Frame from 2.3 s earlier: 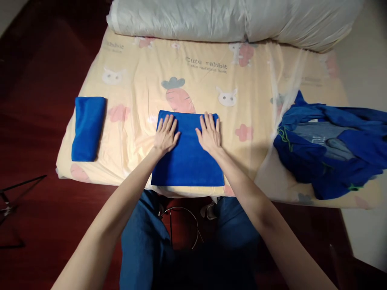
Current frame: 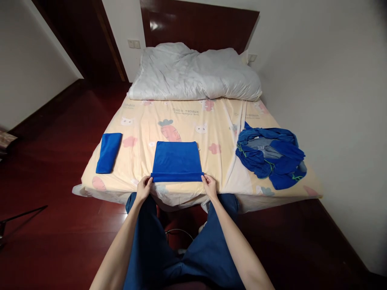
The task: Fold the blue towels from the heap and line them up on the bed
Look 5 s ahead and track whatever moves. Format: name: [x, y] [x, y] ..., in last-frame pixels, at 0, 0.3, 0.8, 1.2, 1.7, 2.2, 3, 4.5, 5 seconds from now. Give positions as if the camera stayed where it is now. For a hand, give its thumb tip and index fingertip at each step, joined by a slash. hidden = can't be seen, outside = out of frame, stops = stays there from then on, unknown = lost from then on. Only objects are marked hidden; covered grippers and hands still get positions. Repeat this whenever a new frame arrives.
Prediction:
left hand: [153, 177]/[153, 178] [152, 177]/[150, 175] [153, 177]/[151, 178] [154, 180]/[157, 177] [156, 184]/[159, 173] [152, 185]/[158, 177] [151, 185]/[154, 180] [151, 180]/[151, 183] [151, 180]/[151, 182]
right hand: [202, 176]/[201, 177] [202, 176]/[202, 176] [202, 176]/[202, 176] [202, 175]/[204, 175] [198, 183]/[195, 175] [204, 183]/[197, 176] [204, 185]/[200, 181] [203, 177]/[204, 181] [203, 176]/[204, 180]

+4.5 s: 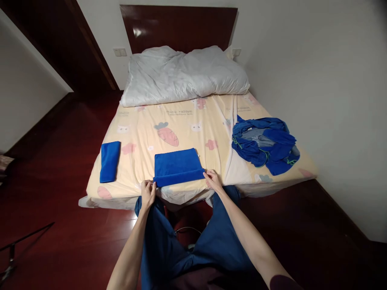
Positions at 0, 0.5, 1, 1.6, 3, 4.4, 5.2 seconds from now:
blue towel: [178, 168] [178, 167] [179, 167] [178, 171] [179, 179] [179, 182] [179, 184]
left hand: [154, 183]/[155, 185] [155, 182]/[155, 185] [160, 190]/[161, 181] [157, 190]/[162, 181] [159, 196]/[163, 188] [154, 189]/[152, 184] [170, 193]/[169, 181]
right hand: [204, 173]/[205, 177] [203, 172]/[205, 176] [205, 179]/[202, 173] [206, 182]/[198, 174] [207, 185]/[204, 181] [204, 180]/[204, 177] [191, 189]/[188, 178]

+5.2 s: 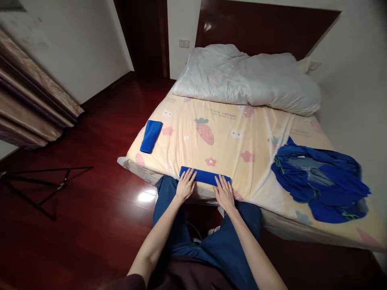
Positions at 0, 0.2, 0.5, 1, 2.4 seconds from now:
blue towel: [206, 177] [204, 177] [206, 180] [206, 176] [157, 135]
left hand: [195, 181]/[198, 171] [191, 182]/[192, 172] [188, 178]/[187, 182] [185, 163]/[182, 165] [151, 113]/[144, 103]
right hand: [216, 187]/[216, 176] [220, 185]/[220, 176] [224, 182]/[220, 176] [220, 183]/[216, 177] [155, 153]/[159, 144]

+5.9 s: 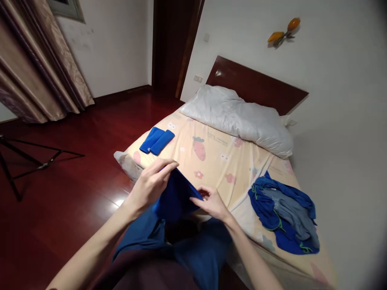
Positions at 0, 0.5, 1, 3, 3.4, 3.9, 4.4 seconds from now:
blue towel: [177, 196] [105, 182] [161, 182] [201, 178] [202, 183] [199, 182] [197, 182]
right hand: [189, 198]/[192, 197] [172, 243]/[172, 245] [233, 220]/[231, 218] unknown

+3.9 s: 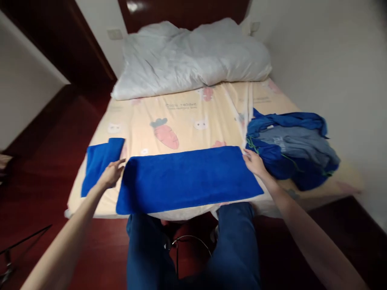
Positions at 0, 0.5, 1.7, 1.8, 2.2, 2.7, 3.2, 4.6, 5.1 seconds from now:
blue towel: [189, 179] [186, 180] [182, 172] stops
left hand: [125, 166]/[127, 161] [134, 157]/[131, 156] [151, 156]/[142, 148] [150, 155]/[142, 147] [166, 173]/[163, 161] [155, 193]/[153, 177] [143, 197]/[136, 184] [189, 198]/[191, 191] [191, 198]/[193, 191]
right hand: [246, 156]/[244, 151] [236, 146]/[236, 144] [225, 147]/[231, 142] [229, 146]/[235, 141] [199, 166]/[203, 153] [239, 168]/[242, 159] [238, 179]/[243, 168] [235, 234]/[228, 227] [199, 153]/[194, 151]

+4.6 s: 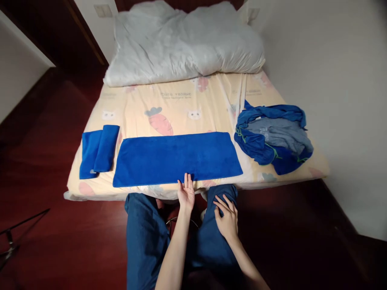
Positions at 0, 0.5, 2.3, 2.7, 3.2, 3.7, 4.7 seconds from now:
blue towel: [178, 159] [175, 157] [168, 154] [115, 130] [86, 98] hidden [153, 146]
left hand: [179, 181]/[182, 175] [181, 181]/[183, 176] [146, 173]/[152, 179] outside unknown
right hand: [217, 208]/[212, 204] [189, 140]/[185, 139] [177, 107]/[180, 106] [182, 7]/[191, 26] unknown

